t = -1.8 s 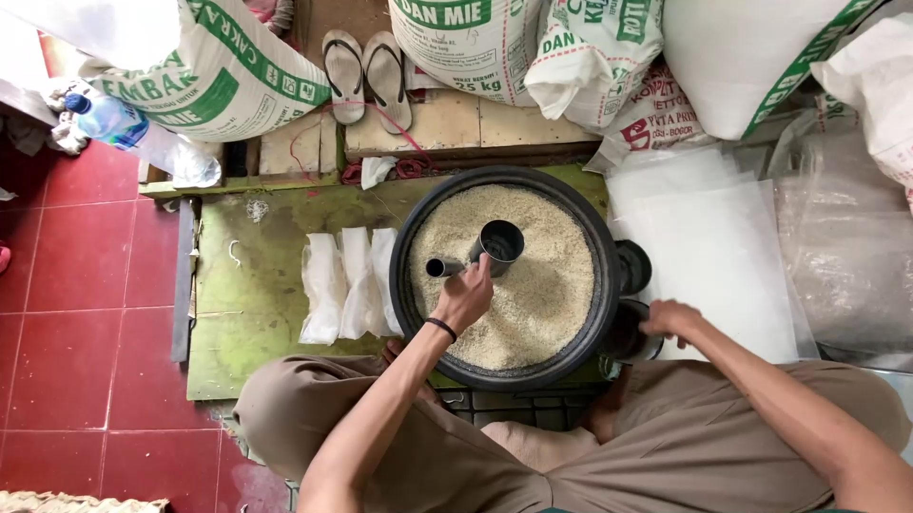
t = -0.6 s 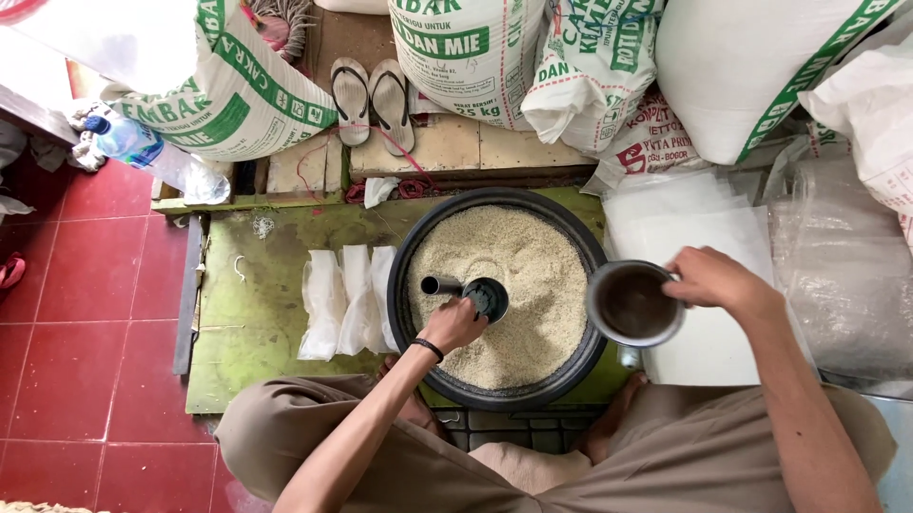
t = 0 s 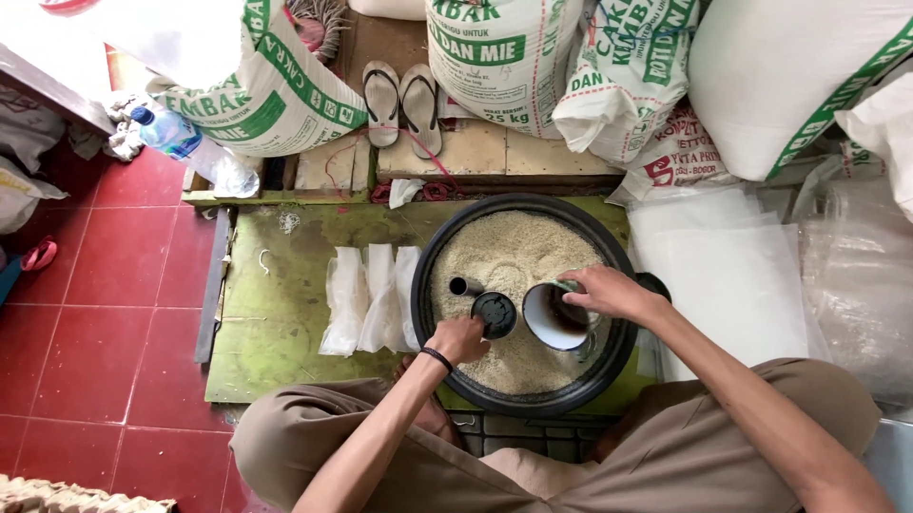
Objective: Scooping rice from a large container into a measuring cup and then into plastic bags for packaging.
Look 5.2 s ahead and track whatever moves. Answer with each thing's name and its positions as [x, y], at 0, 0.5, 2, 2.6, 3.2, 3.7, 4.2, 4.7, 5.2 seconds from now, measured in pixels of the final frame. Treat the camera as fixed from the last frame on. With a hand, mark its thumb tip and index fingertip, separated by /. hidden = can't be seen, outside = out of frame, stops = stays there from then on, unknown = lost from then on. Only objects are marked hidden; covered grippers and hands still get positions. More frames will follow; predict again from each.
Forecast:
green and white enamel mug: [561, 315] [547, 322] [555, 301] [557, 302] [539, 282] [547, 286] [528, 238] [522, 240] [536, 258]
left hand: [489, 347]/[472, 333] [494, 352]/[484, 343] [484, 339]/[476, 299] stops
right hand: [570, 303]/[564, 287] [544, 329]/[575, 275] [552, 348]/[597, 357] [578, 357]/[598, 354] [558, 321]/[568, 315] [563, 329]/[593, 320] [563, 270]/[568, 251] [560, 253]/[560, 249] [569, 280]/[580, 277]

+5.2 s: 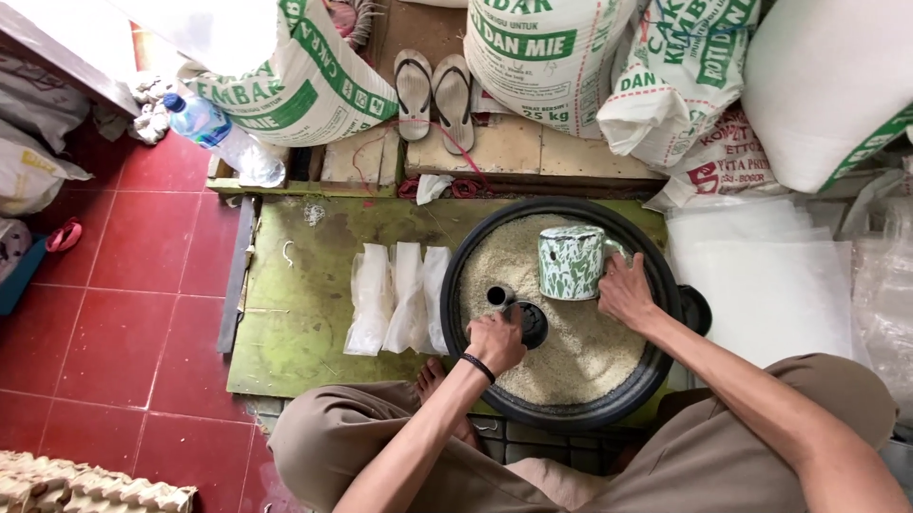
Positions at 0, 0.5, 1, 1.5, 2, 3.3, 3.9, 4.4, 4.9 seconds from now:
green and white enamel mug: [572, 262] [578, 289] [579, 303] [580, 297] [601, 254] [574, 316] [579, 303] stops
dark metal measuring cup: [525, 323] [520, 323] [517, 324] [521, 322] [519, 325] [505, 327] stops
left hand: [523, 343]/[512, 307] [520, 343]/[510, 308] [514, 343]/[504, 311] [509, 343]/[495, 319] [498, 364]/[482, 361] [540, 385]/[541, 367] [532, 401]/[524, 400] [538, 404]/[531, 400] [536, 403]/[532, 402]
right hand: [607, 286]/[618, 284] [609, 303]/[615, 317] [589, 347]/[615, 339] [599, 325]/[621, 313] [614, 289]/[636, 274] [581, 359]/[611, 355] [591, 335]/[612, 325] [591, 344]/[607, 332] [593, 349]/[605, 333]

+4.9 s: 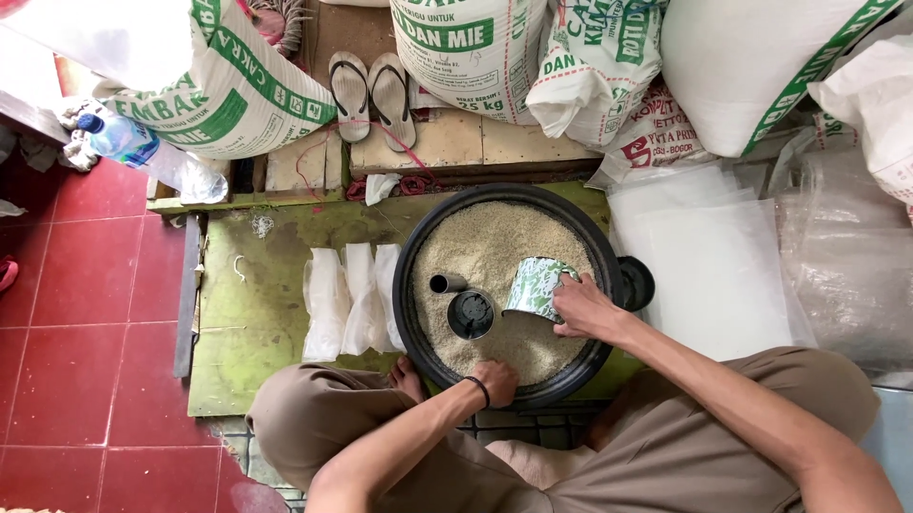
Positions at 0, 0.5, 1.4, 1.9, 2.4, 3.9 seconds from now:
left hand: [509, 387]/[506, 387] [514, 389]/[510, 384] [524, 361]/[530, 343] [523, 365]/[533, 336] [531, 355]/[537, 326] [500, 381]/[497, 376]
right hand: [557, 328]/[567, 311] [553, 329]/[565, 311] [552, 332]/[564, 314] [552, 332]/[564, 314] [554, 333]/[566, 314] [567, 292]/[586, 290]

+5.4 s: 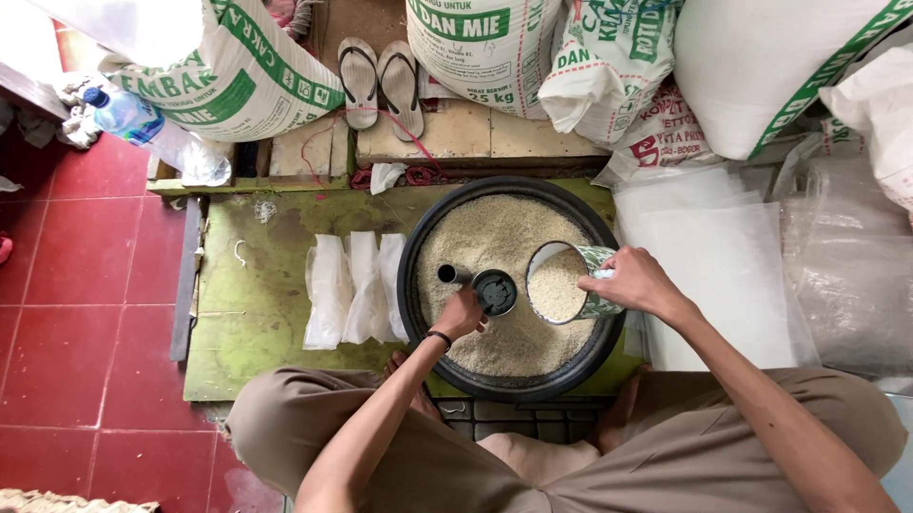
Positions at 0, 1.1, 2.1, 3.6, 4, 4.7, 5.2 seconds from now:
dark metal measuring cup: [494, 294] [517, 301] stops
left hand: [477, 304]/[480, 292] [501, 309]/[494, 292] [505, 312]/[497, 301] [506, 314]/[499, 317] [504, 312]/[498, 317] [502, 310]/[501, 315] [499, 313]/[503, 330]
right hand: [586, 286]/[617, 302] [562, 280]/[605, 291] [557, 296]/[595, 304] [554, 302]/[593, 306] [553, 300]/[591, 306] [549, 302]/[584, 310] [552, 298]/[593, 305]

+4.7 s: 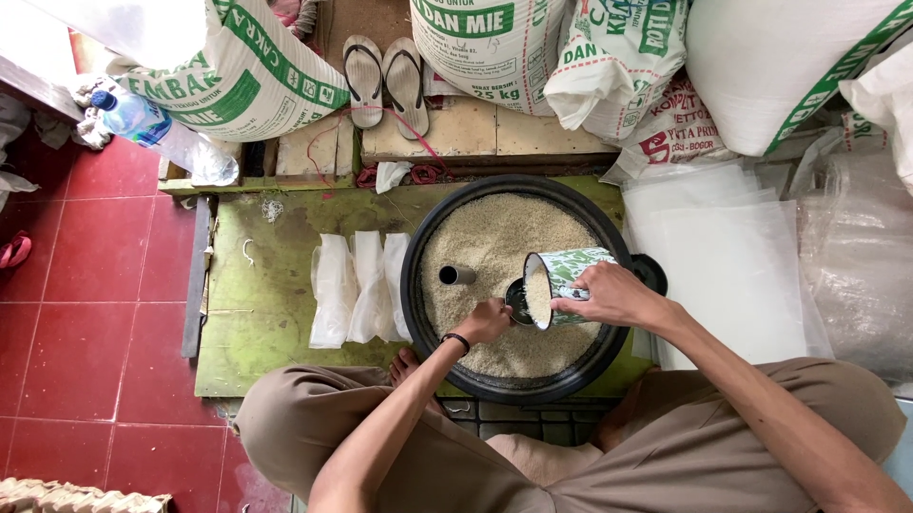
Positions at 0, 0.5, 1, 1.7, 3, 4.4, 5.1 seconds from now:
right hand: [556, 302]/[592, 311] [559, 298]/[601, 306] [552, 298]/[593, 306] [548, 296]/[571, 294] [546, 299]/[575, 303] [557, 301]/[587, 309] [561, 296]/[602, 304]

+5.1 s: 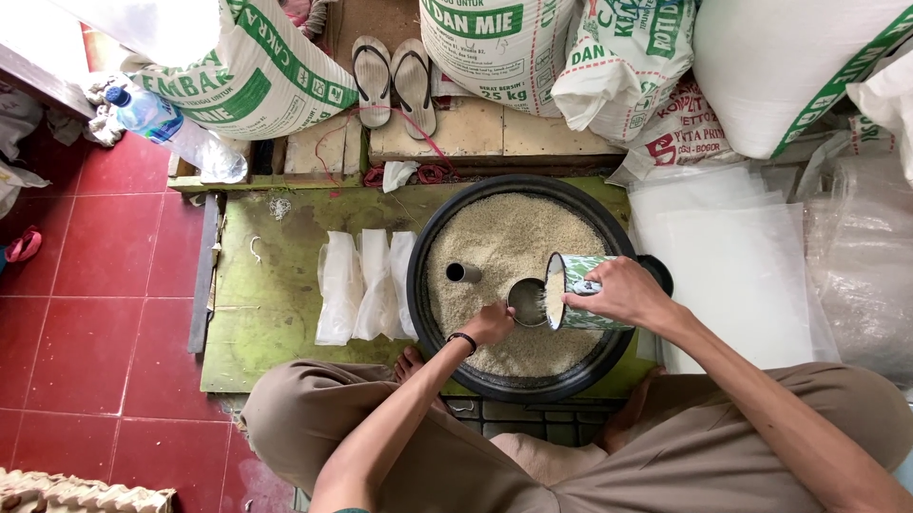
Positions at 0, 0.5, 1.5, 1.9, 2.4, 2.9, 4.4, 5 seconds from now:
left hand: [514, 315]/[510, 323] [514, 316]/[511, 321] [514, 314]/[514, 321] [514, 314]/[513, 318] [516, 313]/[514, 318] [515, 314]/[512, 322] [522, 317]/[515, 279] [519, 315]/[502, 301]
right hand: [565, 296]/[606, 304] [566, 296]/[610, 303] [564, 294]/[600, 304] [560, 292]/[595, 301] [557, 291]/[587, 298] [564, 292]/[602, 300] [564, 293]/[598, 298] [555, 301]/[579, 296]

